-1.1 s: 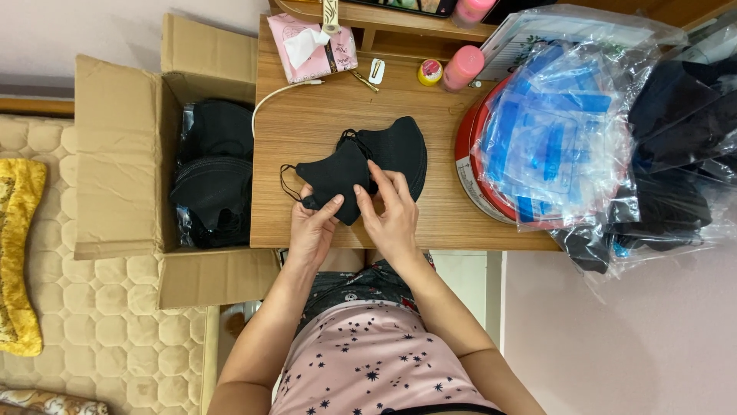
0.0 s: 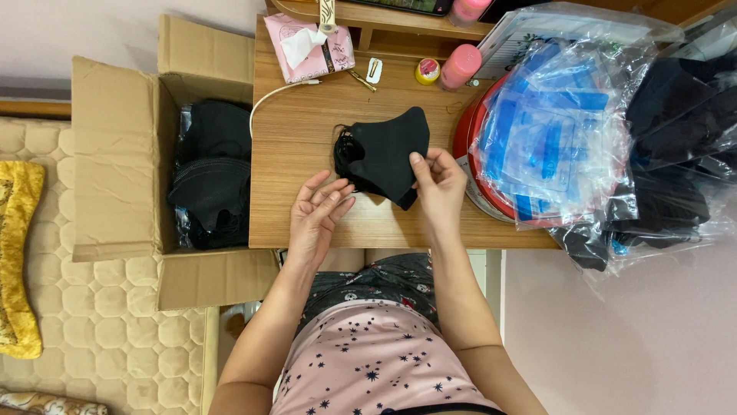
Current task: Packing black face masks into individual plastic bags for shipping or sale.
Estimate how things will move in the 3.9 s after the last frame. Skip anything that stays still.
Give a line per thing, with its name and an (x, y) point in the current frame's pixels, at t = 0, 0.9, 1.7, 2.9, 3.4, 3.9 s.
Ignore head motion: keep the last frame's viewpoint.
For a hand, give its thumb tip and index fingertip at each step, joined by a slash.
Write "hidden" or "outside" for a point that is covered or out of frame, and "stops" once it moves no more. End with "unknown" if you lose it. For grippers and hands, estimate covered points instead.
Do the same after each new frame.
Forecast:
stack of black face masks: (374, 168) (386, 163) (409, 168) (399, 185) (395, 184) (400, 181)
left hand: (337, 194)/(326, 173) (328, 180)/(320, 159) (378, 178)/(379, 114) (396, 196)/(412, 168) (387, 192)/(404, 171) (316, 154)/(342, 150)
right hand: (413, 154)/(412, 155) (391, 167)/(432, 140) (383, 177)/(409, 153) (385, 198)/(407, 172) (387, 203)/(398, 174) (407, 187)/(412, 176)

